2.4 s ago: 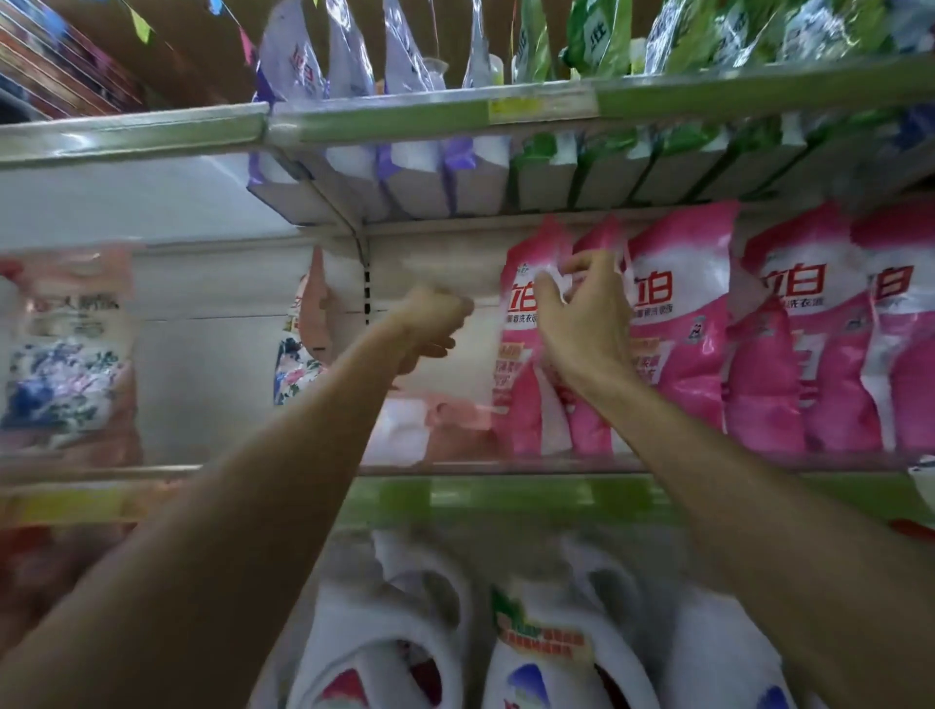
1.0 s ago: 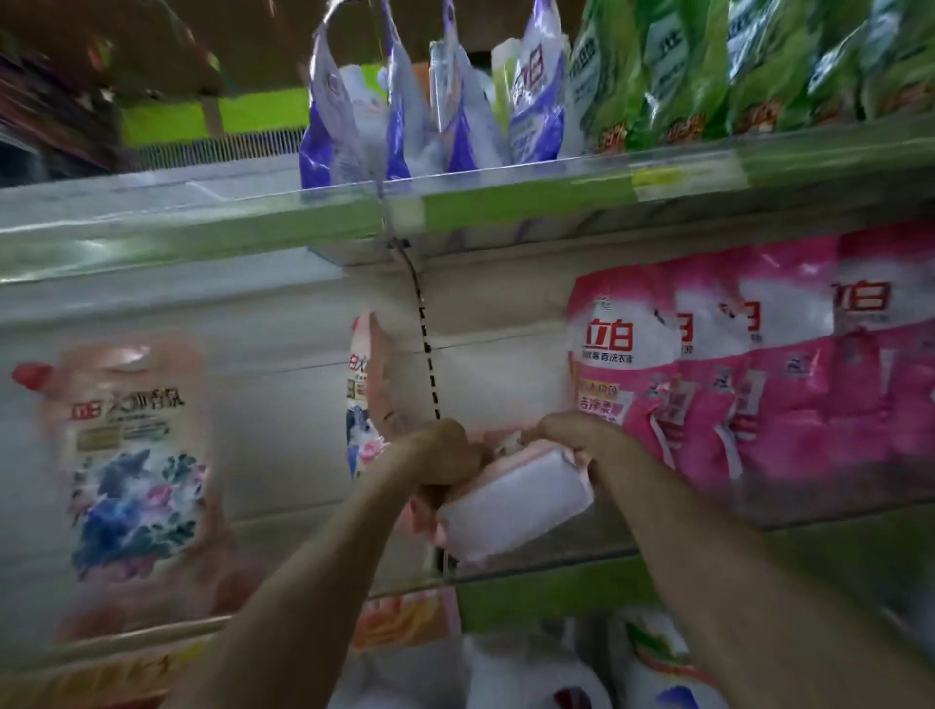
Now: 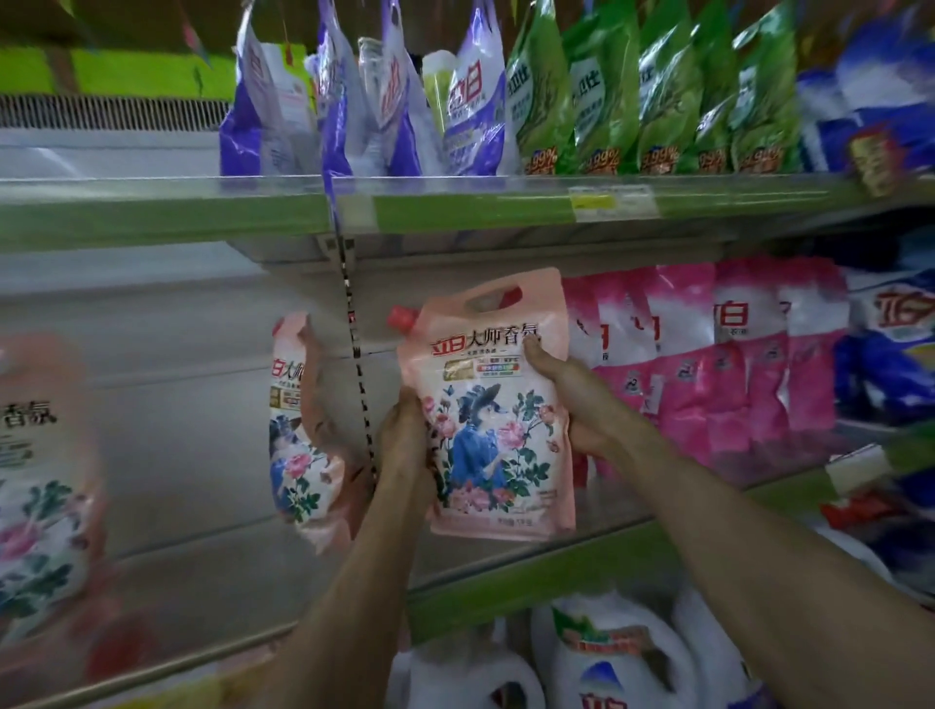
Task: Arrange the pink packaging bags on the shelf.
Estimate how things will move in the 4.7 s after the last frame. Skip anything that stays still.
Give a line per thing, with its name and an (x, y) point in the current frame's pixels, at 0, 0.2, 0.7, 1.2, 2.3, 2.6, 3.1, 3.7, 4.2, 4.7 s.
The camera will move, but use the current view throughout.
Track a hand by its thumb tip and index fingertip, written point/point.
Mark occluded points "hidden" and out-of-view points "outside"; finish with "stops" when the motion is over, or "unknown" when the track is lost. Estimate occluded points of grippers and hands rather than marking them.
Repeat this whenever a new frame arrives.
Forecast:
peach floral detergent pouch: (304, 436) (304, 436) (304, 436) (304, 436) (317, 428) (329, 430) (425, 401) (435, 395) stops
peach floral detergent pouch: (41, 500) (41, 500) (41, 500) (41, 500) (41, 500) (41, 500) (41, 500) (41, 500) (41, 500) outside
left hand: (411, 391)/(444, 403) (431, 394)/(425, 404) (474, 400)/(504, 421) (352, 298)/(376, 305) (226, 401)/(282, 425) (243, 401)/(285, 431) (393, 405)/(411, 430) (362, 367)/(375, 369) (136, 368)/(169, 369) outside
right hand: (518, 344)/(503, 362) (530, 337)/(518, 343) (494, 333)/(484, 351) (447, 268)/(441, 275) (352, 396)/(342, 405) (368, 388)/(356, 404) (438, 369)/(425, 391) (444, 319)/(453, 329) (267, 370)/(274, 387) outside/(33, 473)

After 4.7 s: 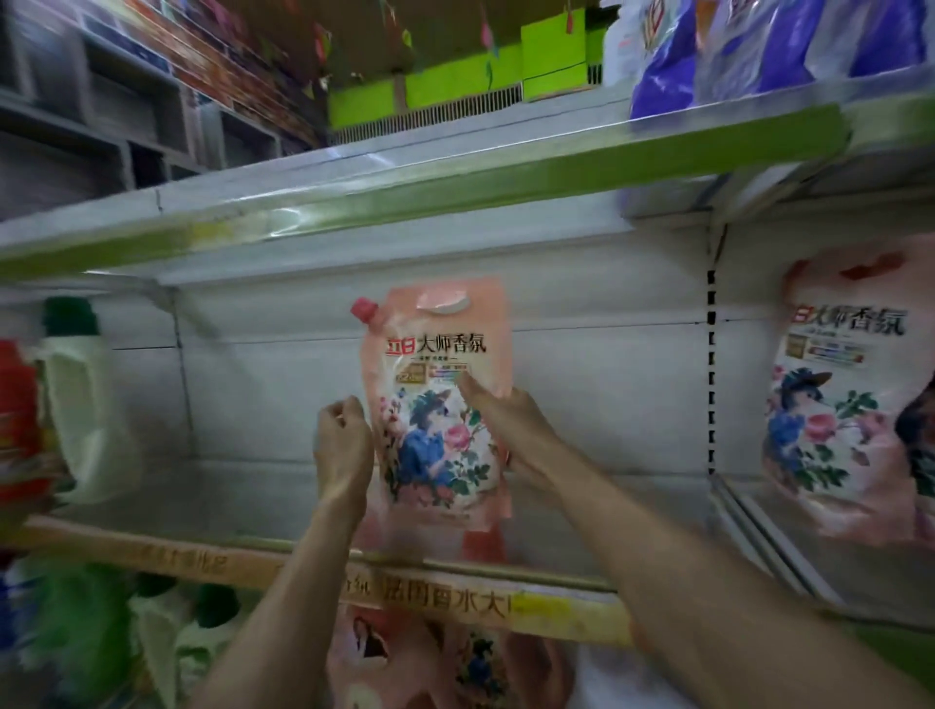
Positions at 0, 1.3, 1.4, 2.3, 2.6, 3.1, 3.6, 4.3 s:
peach floral detergent pouch: (438, 406) (567, 362) (621, 360) (764, 422) (767, 401) stops
left hand: (347, 402)/(359, 412) (487, 360)/(506, 388) (547, 365)/(536, 377) (724, 374)/(716, 389) outside outside outside outside
right hand: (449, 372)/(457, 389) (614, 328)/(594, 354) (672, 325)/(651, 356) (813, 362)/(782, 380) outside outside outside outside

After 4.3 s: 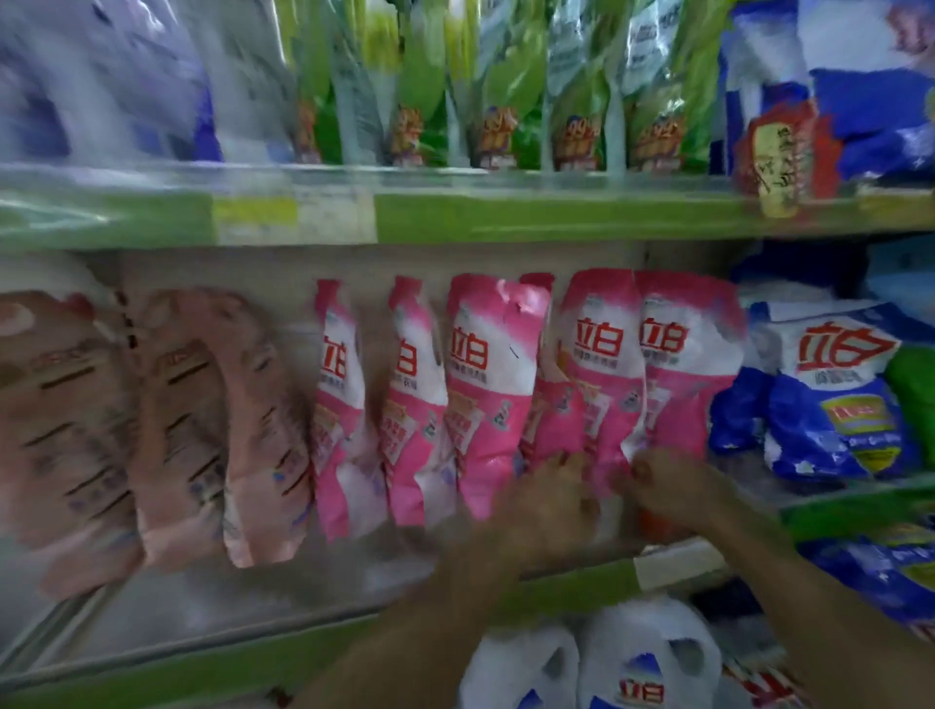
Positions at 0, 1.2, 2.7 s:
left hand: (588, 498)/(588, 473) outside (463, 118)/(422, 153)
right hand: (605, 462)/(647, 505) (3, 95)/(134, 149) (547, 134)/(553, 169)

